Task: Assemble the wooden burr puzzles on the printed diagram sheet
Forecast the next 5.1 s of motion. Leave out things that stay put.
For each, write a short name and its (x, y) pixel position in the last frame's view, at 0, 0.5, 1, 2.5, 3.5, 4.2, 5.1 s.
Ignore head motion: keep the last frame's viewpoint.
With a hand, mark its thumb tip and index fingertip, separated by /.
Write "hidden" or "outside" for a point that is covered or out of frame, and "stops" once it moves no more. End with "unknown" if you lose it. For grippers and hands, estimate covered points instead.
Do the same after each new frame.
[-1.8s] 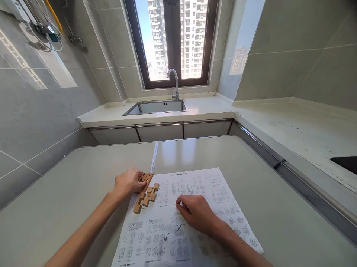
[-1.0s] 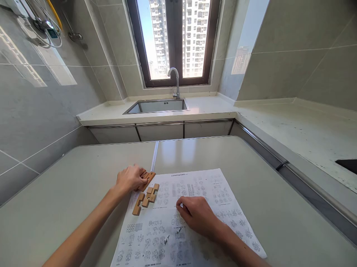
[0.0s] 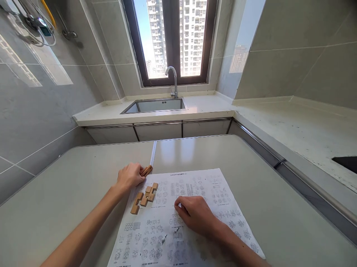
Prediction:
flat wooden slat with side notch: (147, 171) (168, 177) (190, 193) (169, 191) (172, 195) (177, 202) (180, 197)
flat slotted wooden slat: hidden hidden hidden (187, 197) (186, 194) (197, 188) (196, 183)
left hand: (142, 180)/(143, 176) (169, 183)/(165, 176) (163, 173)/(158, 174) (170, 186)/(169, 198) (173, 197)/(174, 200) (185, 219)/(185, 207) (175, 201)/(178, 214)
right hand: (180, 206)/(177, 212) (179, 194)/(175, 189) (187, 182)/(183, 191) (182, 189)/(188, 199) (183, 187)/(184, 195) (198, 174)/(196, 179) (199, 174)/(189, 177)

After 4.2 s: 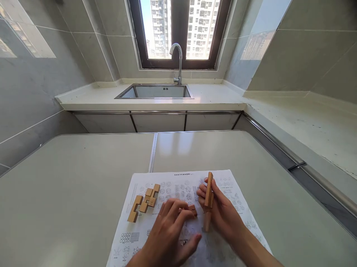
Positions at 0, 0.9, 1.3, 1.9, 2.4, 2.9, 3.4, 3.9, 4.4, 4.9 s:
flat wooden slat with side notch: (184, 211) (189, 207) (188, 206) (180, 204) (177, 204) (183, 200) (186, 202) (170, 189) (173, 188) (177, 191)
flat slotted wooden slat: (209, 194) (209, 189) (201, 193) (193, 195) (187, 195) (176, 200) (178, 204) (168, 194) (171, 194) (174, 197)
flat notched wooden slat: (192, 211) (189, 215) (189, 215) (189, 215) (189, 215) (189, 215) (189, 215) (189, 215) (176, 218) (194, 200)
left hand: (194, 232)/(195, 219) (184, 213)/(187, 228) (183, 211)/(179, 228) (179, 207)/(177, 223) (179, 206)/(181, 221) (182, 207)/(182, 221) (183, 211)/(192, 216) (167, 197)/(171, 212) (170, 198)/(170, 213) (174, 201)/(175, 216)
right hand: (211, 178)/(207, 183) (214, 179)/(199, 181) (208, 187)/(192, 181) (193, 206)/(188, 181) (193, 208)/(189, 186) (188, 216)/(182, 196) (189, 216)/(184, 209) (188, 215)/(185, 203) (185, 221)/(184, 218) (191, 198)/(189, 198)

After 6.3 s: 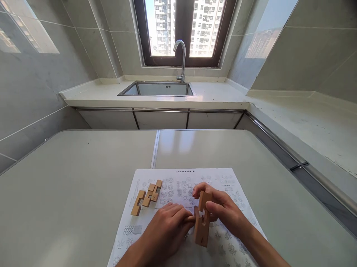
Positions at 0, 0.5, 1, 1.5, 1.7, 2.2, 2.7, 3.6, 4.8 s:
flat wooden slat with side notch: (191, 219) (194, 224) (192, 222) (193, 221) (201, 222) (199, 231) (191, 191) (226, 168) (226, 168)
flat slotted wooden slat: (196, 220) (200, 232) (202, 234) (197, 233) (195, 228) (192, 234) (191, 191) (225, 167) (226, 168)
flat notched wooden slat: (204, 218) (204, 224) (200, 214) (200, 217) (200, 220) (201, 222) (193, 194) (227, 170) (226, 168)
light notched wooden block: (157, 191) (157, 191) (157, 191) (157, 191) (157, 191) (157, 191) (157, 191) (157, 191) (162, 198)
left hand: (190, 219)/(191, 228) (194, 224)/(193, 234) (192, 223)/(191, 232) (186, 221)/(192, 228) (186, 219)/(192, 228) (185, 210)/(189, 221) (156, 181)/(159, 182) (153, 180)/(155, 181) (170, 202)/(173, 186)
right hand: (205, 202)/(201, 209) (201, 210)/(196, 215) (196, 202)/(192, 210) (194, 205)/(199, 214) (197, 204)/(199, 215) (201, 219)/(196, 227) (203, 193)/(200, 199) (226, 169)/(227, 168) (201, 187)/(203, 192)

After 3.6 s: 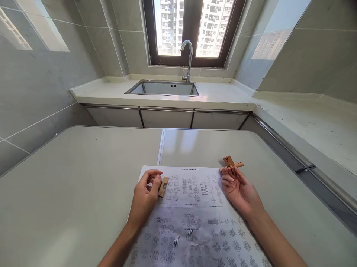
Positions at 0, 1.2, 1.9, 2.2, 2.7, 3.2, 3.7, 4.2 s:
light notched wooden block: hidden hidden (173, 203) (173, 204) (174, 204) (173, 196) (182, 194) (187, 198)
light notched wooden block: (163, 186) (169, 192) (185, 197) (189, 197) (189, 198) (199, 192) (203, 191) (196, 193)
left hand: (161, 174)/(162, 176) (177, 197)/(180, 182) (179, 222)/(181, 190) (180, 214)/(184, 192) (182, 214)/(184, 191) (180, 214)/(177, 185) (188, 210)/(183, 183) (195, 214)/(189, 187)
right hand: (232, 168)/(233, 167) (207, 184)/(209, 189) (197, 196)/(199, 201) (196, 198)/(197, 202) (192, 212)/(191, 200) (198, 200)/(200, 197) (209, 182)/(201, 190) (199, 197)/(196, 191)

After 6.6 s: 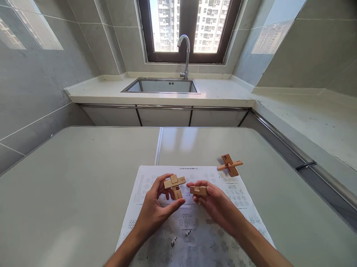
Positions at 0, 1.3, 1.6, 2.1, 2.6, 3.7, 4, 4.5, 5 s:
light notched wooden block: (176, 188) (182, 198) (184, 202) (185, 201) (186, 203) (213, 170) stops
light notched wooden block: (199, 191) (194, 197) (189, 201) (189, 198) (190, 200) (214, 175) stops
light notched wooden block: (175, 182) (180, 192) (181, 196) (182, 194) (184, 197) (214, 172) stops
left hand: (184, 198)/(174, 177) (185, 210)/(182, 186) (186, 214)/(185, 191) (190, 218)/(185, 189) (191, 222)/(187, 190) (179, 193)/(179, 186) (174, 187)/(175, 187) (165, 186)/(154, 200) (167, 187)/(155, 200)
right hand: (207, 186)/(196, 187) (195, 201)/(189, 195) (195, 204)/(186, 198) (197, 201)/(190, 191) (196, 201)/(191, 201) (214, 174)/(214, 177) (216, 172)/(215, 174) (198, 193)/(199, 199) (195, 193)/(198, 207)

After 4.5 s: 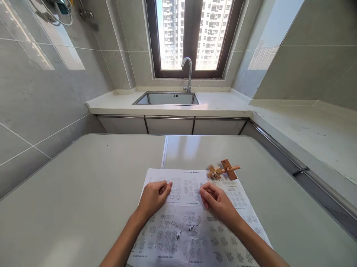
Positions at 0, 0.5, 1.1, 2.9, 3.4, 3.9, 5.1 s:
right hand: (200, 189)/(201, 195) (198, 190)/(200, 203) (198, 197)/(197, 205) (197, 200)/(196, 208) (197, 200)/(197, 208) unknown

